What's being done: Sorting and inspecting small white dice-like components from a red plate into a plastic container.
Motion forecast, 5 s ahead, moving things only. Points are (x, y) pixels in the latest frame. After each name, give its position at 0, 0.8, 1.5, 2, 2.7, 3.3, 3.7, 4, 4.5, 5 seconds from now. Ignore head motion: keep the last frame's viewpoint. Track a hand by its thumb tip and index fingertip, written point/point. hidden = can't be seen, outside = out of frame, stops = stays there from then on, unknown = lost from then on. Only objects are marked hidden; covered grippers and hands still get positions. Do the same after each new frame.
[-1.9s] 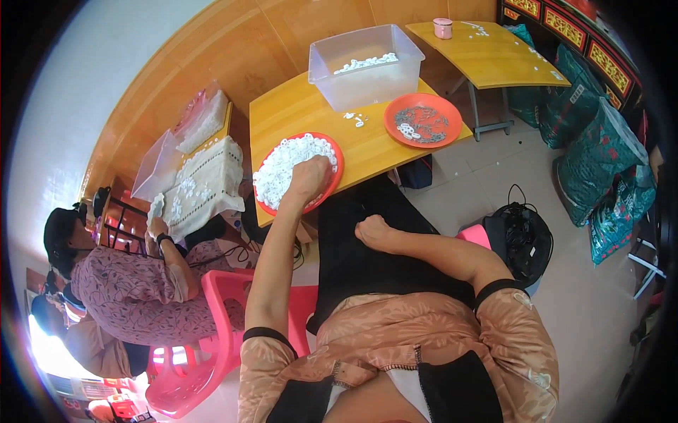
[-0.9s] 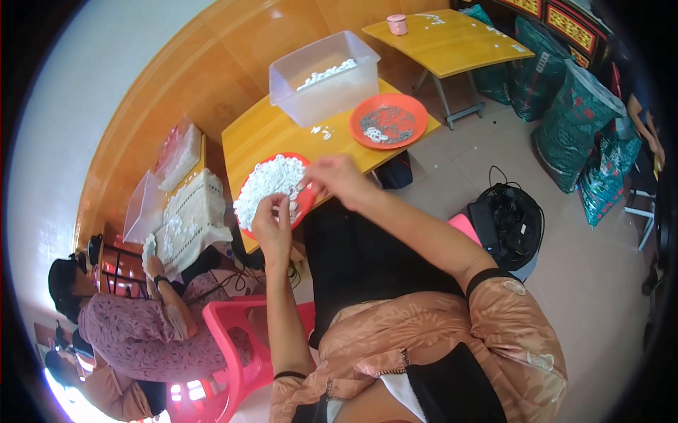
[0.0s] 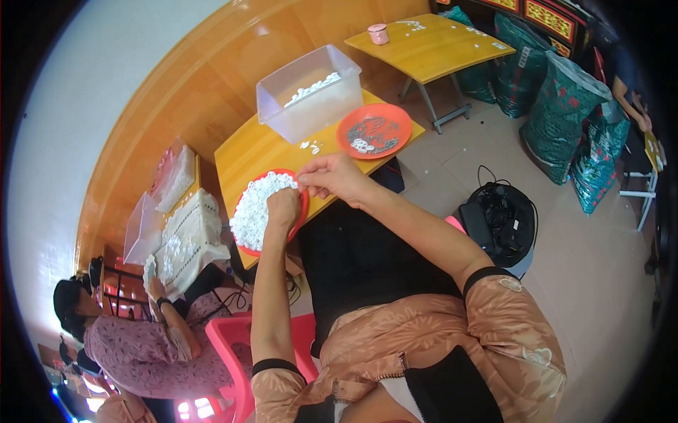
small white plastic insert: hidden hidden hidden (269, 231) (287, 227) (278, 230) stops
left hand: (298, 196)/(297, 200) (297, 194)/(296, 196) (282, 188)/(280, 180) (270, 235)/(268, 229) (292, 233)/(286, 226) (279, 235)/(277, 230) stops
right hand: (304, 179)/(301, 180) (301, 185)/(298, 184) (298, 190)/(292, 188) (294, 220)/(287, 215) (295, 224)/(288, 222) (292, 227)/(283, 215) (294, 227)/(282, 217) (294, 228)/(282, 218) (294, 228)/(281, 220) (293, 228)/(291, 219)

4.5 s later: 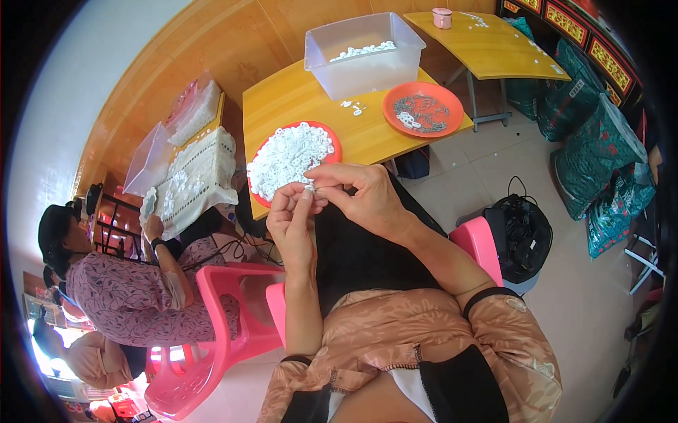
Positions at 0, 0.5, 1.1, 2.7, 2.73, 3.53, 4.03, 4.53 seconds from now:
small white plastic insert: (309, 187) (312, 189) (308, 186) (239, 193) (240, 192) (303, 181) stops
left hand: (308, 192)/(308, 186) (312, 192)/(312, 186) (309, 189)/(308, 185) (237, 198)/(240, 194) (238, 198)/(241, 194) (301, 187)/(301, 184) (303, 190)/(301, 187) (307, 190)/(306, 188)
right hand: (330, 187)/(317, 175) (327, 187)/(328, 176) (332, 182)/(328, 168) (320, 162)/(322, 161) (320, 163)/(322, 161) (328, 173)/(322, 167) (325, 181)/(318, 173) (324, 185)/(317, 175)

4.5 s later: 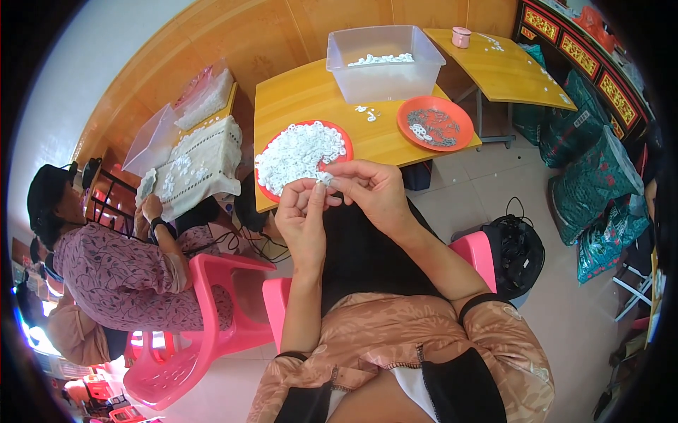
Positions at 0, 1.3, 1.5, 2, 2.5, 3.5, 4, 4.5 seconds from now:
small white plastic insert: (321, 178) (322, 186) (321, 187) (323, 192) (321, 187) (325, 184) (340, 210) hidden
white oval plastic shell: (328, 179) (323, 187) (322, 189) (324, 194) (322, 187) (325, 184) (340, 210) hidden
left hand: (322, 185)/(321, 183) (324, 189)/(328, 169) (325, 192)/(328, 172) (325, 197)/(329, 177) (313, 191)/(323, 170) (314, 185)/(327, 168) (242, 239)/(250, 223) outside
right hand: (340, 182)/(333, 172) (335, 181)/(336, 196) (334, 183)/(334, 199) (337, 191)/(340, 204) (329, 198)/(340, 188) (329, 196)/(334, 179) (343, 199)/(354, 208) (343, 141)/(349, 150)

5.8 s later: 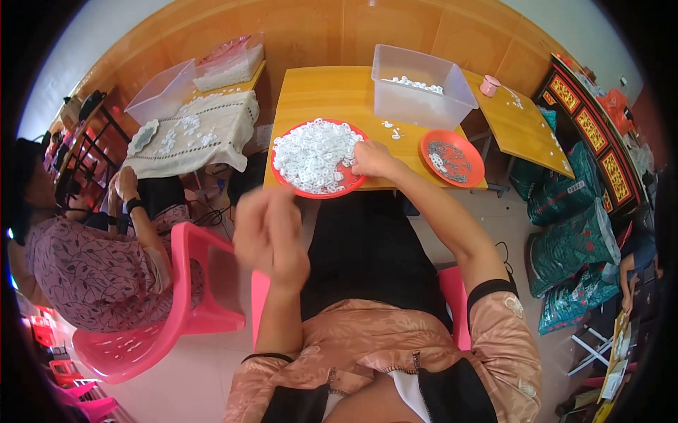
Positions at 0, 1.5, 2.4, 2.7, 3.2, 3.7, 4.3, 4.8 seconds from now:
left hand: (294, 196)/(293, 199) (350, 162)/(342, 157) (353, 187)/(352, 176) (353, 187)/(352, 176) (356, 187)/(354, 178) (358, 188)/(356, 181) (350, 185)/(349, 177) (357, 187)/(354, 180)
right hand: (361, 168)/(364, 162) (374, 184)/(369, 177) (372, 188)/(369, 173) (373, 188)/(369, 173) (371, 187)/(382, 179) (370, 187)/(388, 186) (372, 186)/(372, 175) (372, 187)/(367, 184)

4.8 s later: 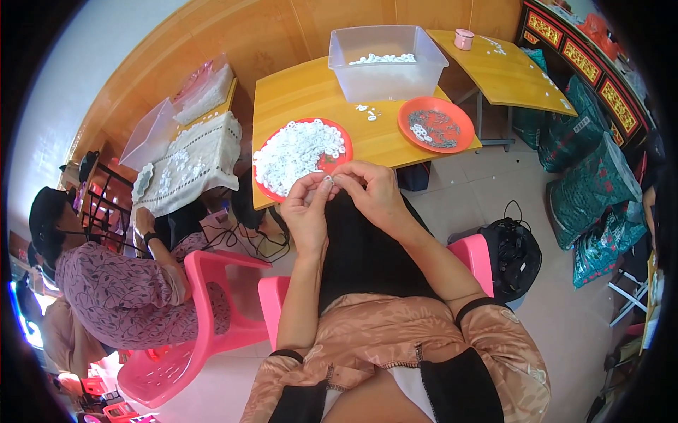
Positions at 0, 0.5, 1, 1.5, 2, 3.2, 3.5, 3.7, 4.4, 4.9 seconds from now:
small white plastic insert: (328, 180) (264, 173) (277, 172) (307, 174) (318, 175) (320, 175) (322, 176) (324, 177) (330, 188) (320, 184)
white oval plastic shell: hidden hidden hidden (319, 177) (329, 179) (330, 170) (330, 174) (331, 174) (331, 187) (321, 184)
left hand: (330, 181)/(327, 175) (267, 177)/(263, 173) (279, 176)/(276, 171) (300, 178)/(302, 169) (311, 178)/(311, 169) (322, 183)/(313, 175) (325, 185)/(314, 176) (328, 185)/(317, 176) (336, 192)/(341, 173) (320, 186)/(329, 169)
right hand: (343, 177)/(339, 175) (340, 141)/(339, 140) (328, 147)/(332, 146) (330, 178)/(321, 167) (340, 182)/(331, 172) (345, 169)/(342, 158) (343, 174)/(339, 162) (343, 175)/(340, 161) (347, 182)/(345, 171) (340, 178)/(342, 176)

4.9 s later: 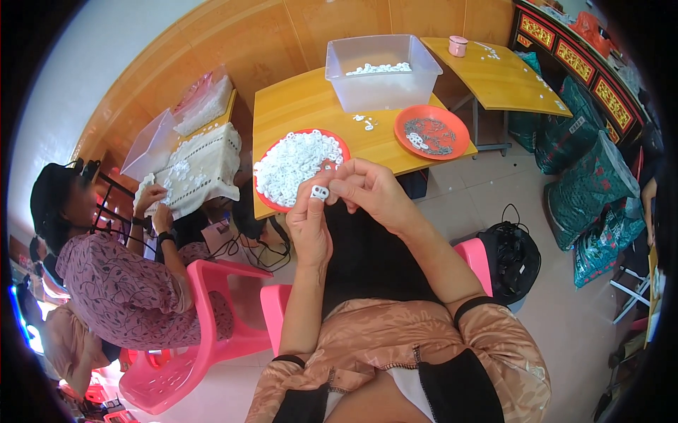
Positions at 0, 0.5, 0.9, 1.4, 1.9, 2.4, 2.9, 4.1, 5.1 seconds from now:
left hand: (319, 194)/(328, 178) (313, 191)/(323, 176) (311, 193)/(321, 178) (314, 195)/(326, 180) (310, 190)/(320, 172) (285, 191)/(293, 178) (286, 188)/(297, 179) (277, 190)/(289, 180) (276, 191)/(287, 182)
right hand: (338, 187)/(339, 185) (334, 193)/(335, 207) (328, 203)/(327, 183) (328, 206)/(332, 189) (325, 203)/(327, 181) (348, 118)/(352, 121) (512, 253)/(497, 255) (425, 298)/(411, 309) (455, 339)/(444, 357)

